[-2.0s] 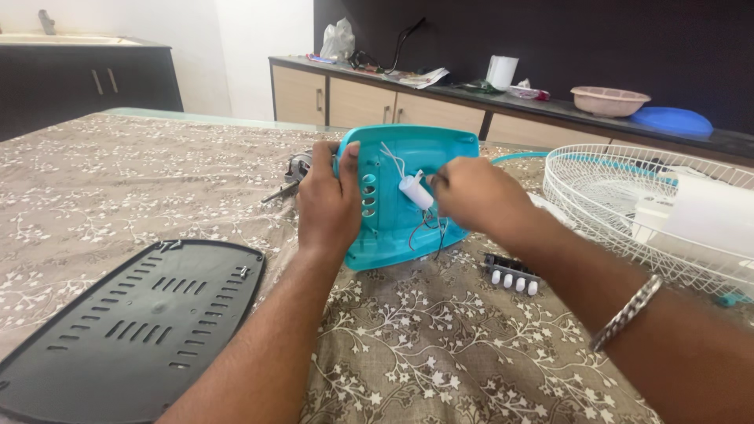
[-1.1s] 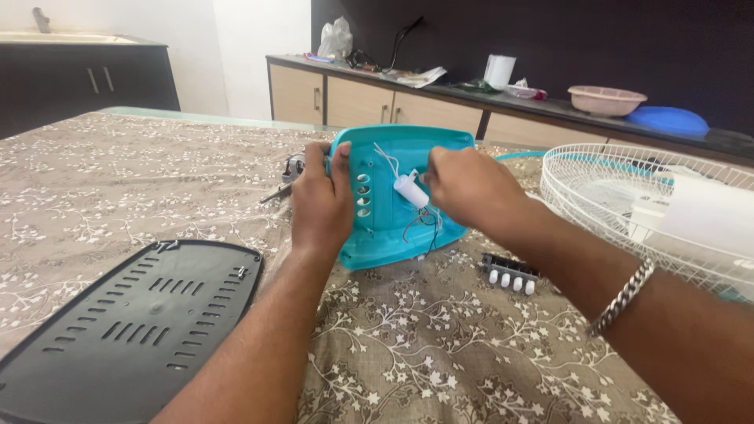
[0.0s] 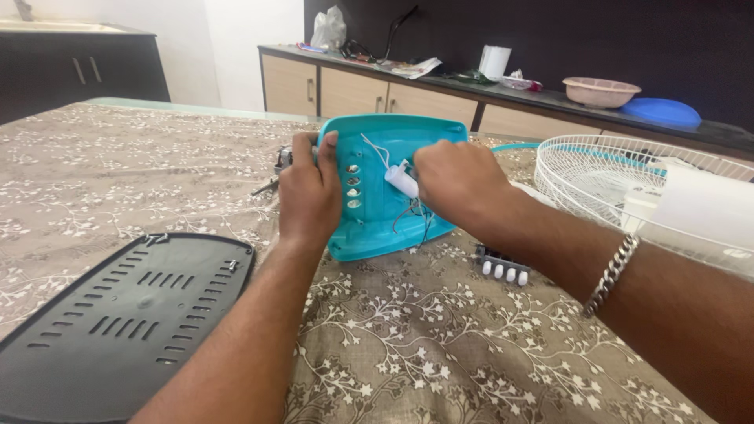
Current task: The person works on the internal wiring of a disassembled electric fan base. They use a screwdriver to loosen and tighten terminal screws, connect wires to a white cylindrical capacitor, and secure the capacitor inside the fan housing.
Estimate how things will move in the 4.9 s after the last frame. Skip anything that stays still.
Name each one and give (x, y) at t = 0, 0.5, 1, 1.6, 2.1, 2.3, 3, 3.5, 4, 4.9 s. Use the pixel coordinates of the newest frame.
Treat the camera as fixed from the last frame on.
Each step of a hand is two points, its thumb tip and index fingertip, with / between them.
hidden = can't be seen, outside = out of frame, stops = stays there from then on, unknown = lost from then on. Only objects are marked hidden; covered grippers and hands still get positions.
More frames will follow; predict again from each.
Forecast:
teal plastic fan base: (391, 186) (389, 189) (379, 180) (378, 181) (378, 181) (378, 181) (378, 181) (378, 181) (378, 181) (369, 186)
green-handled screwdriver: (449, 183) (448, 179) (473, 198) (456, 254) (451, 297) stops
bunch of thin electrical wires: (415, 216) (415, 216) (415, 216) (415, 216) (420, 205) (425, 187) (432, 175) (423, 179) stops
left hand: (330, 135)/(324, 145) (334, 140)/(324, 146) (298, 130)/(300, 139) (386, 174)/(363, 163) (401, 214)/(397, 207) (405, 191)/(409, 180) (392, 192)/(377, 175) (382, 208)/(364, 175) (393, 212)/(370, 180) (392, 206)/(370, 168)
right hand: (428, 181)/(431, 182) (416, 166)/(413, 173) (440, 149)/(443, 175) (445, 262)/(437, 233) (413, 229)/(420, 188) (410, 198)/(406, 168) (418, 177)/(414, 172) (425, 177)/(410, 177) (413, 178)/(409, 170) (410, 175)/(409, 171)

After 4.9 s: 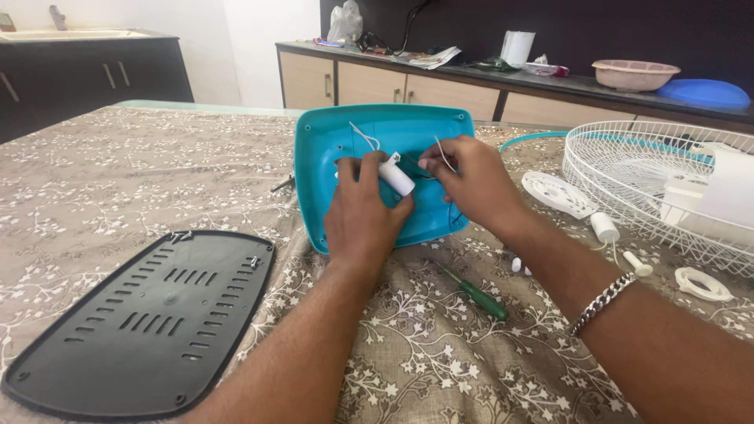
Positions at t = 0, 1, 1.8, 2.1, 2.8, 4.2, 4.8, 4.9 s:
bunch of thin electrical wires: (434, 168) (421, 168) (429, 179) (428, 177) (424, 181) (412, 182) (408, 187) (409, 188)
left hand: (408, 197)/(384, 159) (390, 194)/(372, 159) (386, 179)/(365, 157) (393, 180)/(364, 157) (377, 179)/(357, 169) (394, 176)/(379, 167) (398, 180)/(364, 162) (398, 182)/(368, 160)
right hand: (426, 165)/(425, 161) (412, 168)/(413, 165) (441, 169)/(437, 170) (450, 167)/(432, 165) (416, 155)/(408, 145) (415, 177)/(402, 170) (407, 174)/(404, 177) (410, 169)/(403, 172)

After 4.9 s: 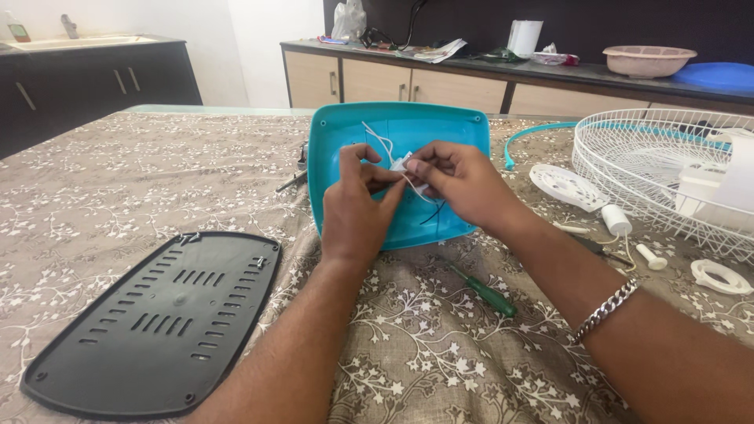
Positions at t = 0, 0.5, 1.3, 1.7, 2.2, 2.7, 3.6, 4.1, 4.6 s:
bunch of thin electrical wires: (413, 185) (414, 185) (413, 171) (412, 172) (419, 165) (416, 169) (402, 170) (410, 169) (412, 176)
left hand: (403, 179)/(372, 158) (398, 178)/(369, 156) (399, 173)/(358, 150) (396, 180)/(347, 152) (375, 200)/(347, 155) (378, 202)/(373, 185) (399, 170)/(390, 169) (402, 168)/(407, 163) (408, 176)/(407, 167)
right hand: (414, 166)/(408, 169) (419, 165)/(408, 166) (422, 167)/(417, 158) (423, 169)/(416, 160) (453, 141)/(447, 142) (439, 142)/(437, 142) (419, 159)/(418, 159) (422, 161)/(423, 150) (423, 171)/(421, 158)

